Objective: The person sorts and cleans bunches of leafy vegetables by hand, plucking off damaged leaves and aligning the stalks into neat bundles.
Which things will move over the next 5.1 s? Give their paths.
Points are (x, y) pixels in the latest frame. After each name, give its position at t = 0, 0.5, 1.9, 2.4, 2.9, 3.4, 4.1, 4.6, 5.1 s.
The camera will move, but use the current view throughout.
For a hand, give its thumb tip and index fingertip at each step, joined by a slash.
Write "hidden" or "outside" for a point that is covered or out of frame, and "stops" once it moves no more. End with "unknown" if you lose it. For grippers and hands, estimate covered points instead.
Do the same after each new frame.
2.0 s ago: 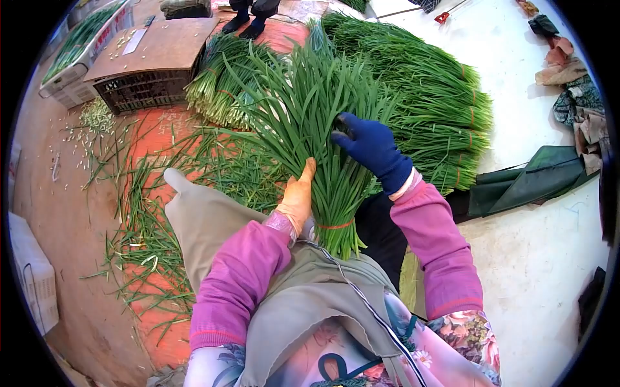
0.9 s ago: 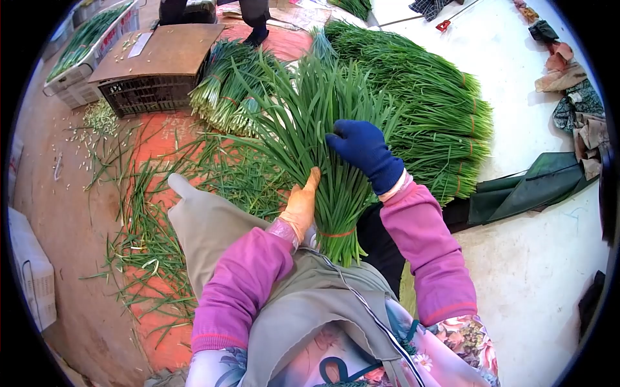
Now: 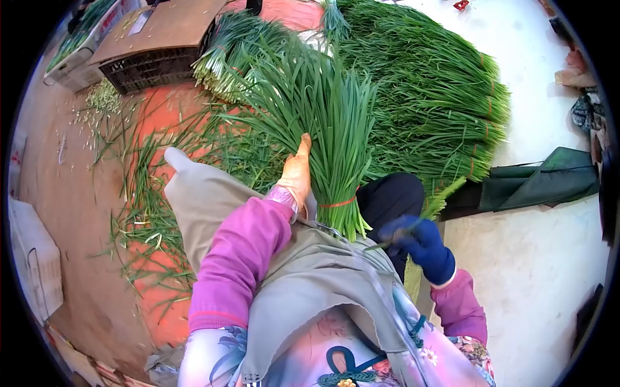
single chive leaf: (392, 239) (309, 157) hidden hidden hidden hidden hidden hidden hidden
left hand: (302, 136)/(315, 149) (312, 137)/(318, 148) (327, 148)/(333, 143) (329, 142)/(331, 144) (331, 146)/(337, 142) (303, 134)/(318, 139) (306, 138)/(316, 135) (311, 141)/(323, 140) (306, 130)/(286, 108)
right hand: (394, 240)/(386, 239) (329, 161)/(327, 150) (290, 51)/(258, 43) (292, 65)/(278, 36) (241, 87)/(248, 75) (406, 77)/(431, 41) (410, 137)/(414, 125) (435, 151)/(437, 132) (350, 148)/(347, 134)

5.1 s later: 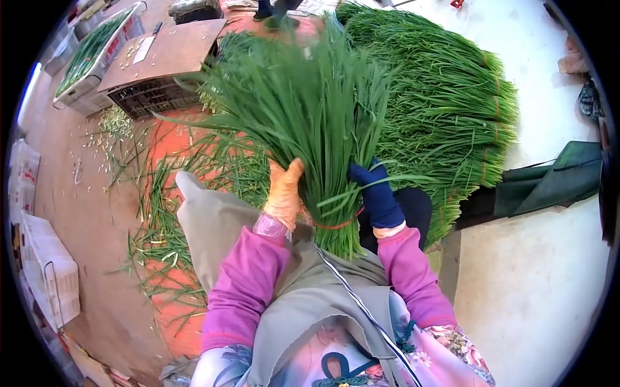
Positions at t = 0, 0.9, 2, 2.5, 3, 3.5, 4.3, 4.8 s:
bunch of garlic chives with red band: (327, 155) (349, 161) (334, 149) (334, 169) (271, 51) (257, 75) stops
bunch of garlic chives with red band: hidden hidden hidden hidden hidden hidden (435, 242) (415, 252)
left hand: (301, 156)/(282, 134) (303, 160)/(310, 152) (333, 162)/(320, 135) (305, 168)/(289, 149) (243, 143)/(233, 132) (263, 146)/(268, 142) (280, 184)/(279, 179) (260, 198)/(257, 194)
right hand: (350, 168)/(347, 154) (410, 150)/(407, 137) (342, 207)/(335, 187) (349, 182)/(327, 184) (283, 48)/(276, 55) (392, 184)/(391, 179) (416, 225)/(420, 223) (414, 259)/(418, 265)

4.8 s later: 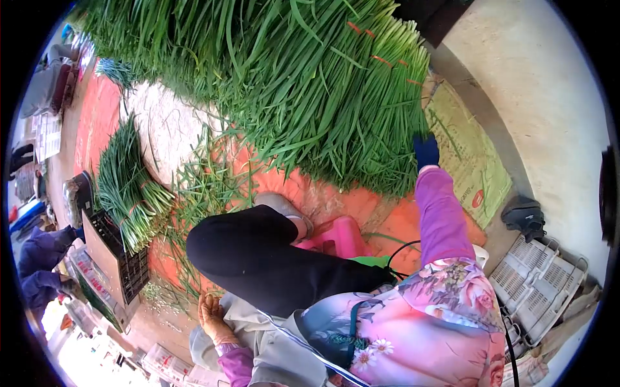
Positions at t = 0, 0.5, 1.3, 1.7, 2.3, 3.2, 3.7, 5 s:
bunch of garlic chives with red band: (407, 126) (405, 116) (408, 199) (408, 199) (465, 206) (217, 359) (221, 356) (258, 357)
left hand: (201, 304)/(202, 295) (209, 296)/(208, 288) (215, 288)/(215, 282) (216, 292)/(214, 285) (194, 290)/(183, 281) outside/(235, 371) (229, 378)/(216, 367) (270, 375)/(257, 369)
right hand: (414, 135)/(428, 132) (401, 122)/(403, 120) (421, 209)/(435, 196) (404, 189)/(417, 175) (465, 202)/(477, 174) outside (251, 368)/(233, 362) (204, 377)/(204, 374)

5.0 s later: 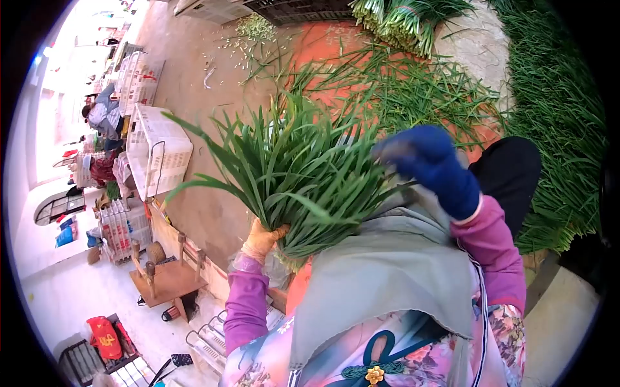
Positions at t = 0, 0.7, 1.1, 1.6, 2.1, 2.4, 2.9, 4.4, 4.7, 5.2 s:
bunch of garlic chives with red band: (295, 198) (306, 202) (312, 202) (316, 217) (311, 185) (312, 187) (316, 186) (313, 174) (303, 184) (297, 188)
left hand: (289, 230)/(284, 206) (296, 234)/(292, 209) (297, 228)/(294, 207) (302, 224)/(294, 202) (296, 212)/(293, 198) (297, 210)/(294, 197) (300, 206)/(298, 191) (300, 177)/(298, 169) (276, 180)/(278, 173) (259, 184)/(277, 177)
right hand: (391, 159)/(380, 154) (324, 122)/(289, 112) (415, 25)/(387, 37) (283, 196)/(250, 166) (462, 92)/(455, 68) (411, 174)/(394, 149) (488, 94)/(470, 100) (380, 135)/(379, 90) (355, 208)/(329, 190) (362, 219)/(341, 197)

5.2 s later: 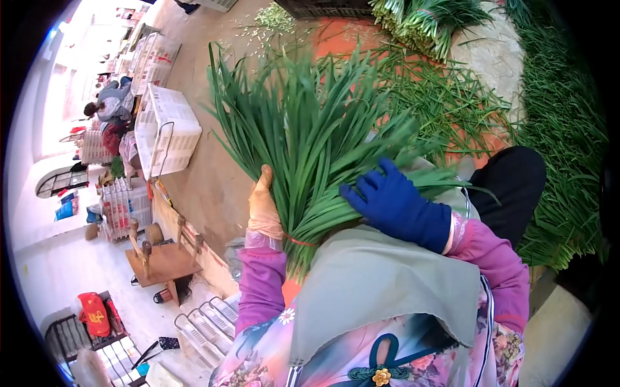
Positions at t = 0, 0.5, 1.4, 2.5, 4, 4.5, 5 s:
bunch of garlic chives with red band: (302, 174) (303, 173) (329, 163) (302, 134) (301, 133) (303, 141) (315, 130)
left hand: (265, 166)/(283, 162) (271, 165)/(286, 161) (294, 202)/(299, 182) (310, 179)/(250, 141) (284, 143)/(282, 137) (283, 145)/(281, 138) (294, 140)/(289, 129)
right hand: (366, 209)/(346, 185) (340, 213)/(327, 177) (348, 194)/(346, 164) (338, 162)/(333, 156) (316, 195)/(301, 177) (330, 184)/(316, 167) (346, 113)/(354, 88)

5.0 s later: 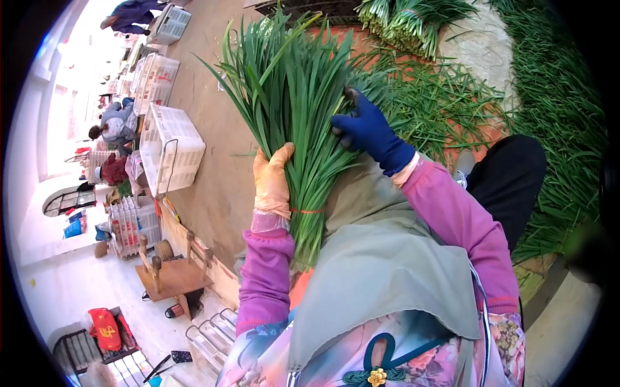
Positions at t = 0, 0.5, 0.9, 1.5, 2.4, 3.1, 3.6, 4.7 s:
yellowed chive leaf: (331, 109) (335, 103) (327, 179) (324, 189) (375, 196) hidden hidden hidden
left hand: (289, 146)/(284, 137) (290, 146)/(285, 136) (291, 146)/(283, 136) (305, 141)/(292, 133) (298, 147)/(287, 134) (279, 145)/(283, 140) (310, 150)/(291, 137) (320, 212)/(282, 161)
right hand: (336, 117)/(342, 93) (334, 113)/(333, 102) (342, 194)/(348, 188) (330, 203)/(334, 190) (397, 197)/(397, 188) (356, 254)/(360, 249) (331, 73)/(312, 56) (289, 183)/(286, 176)

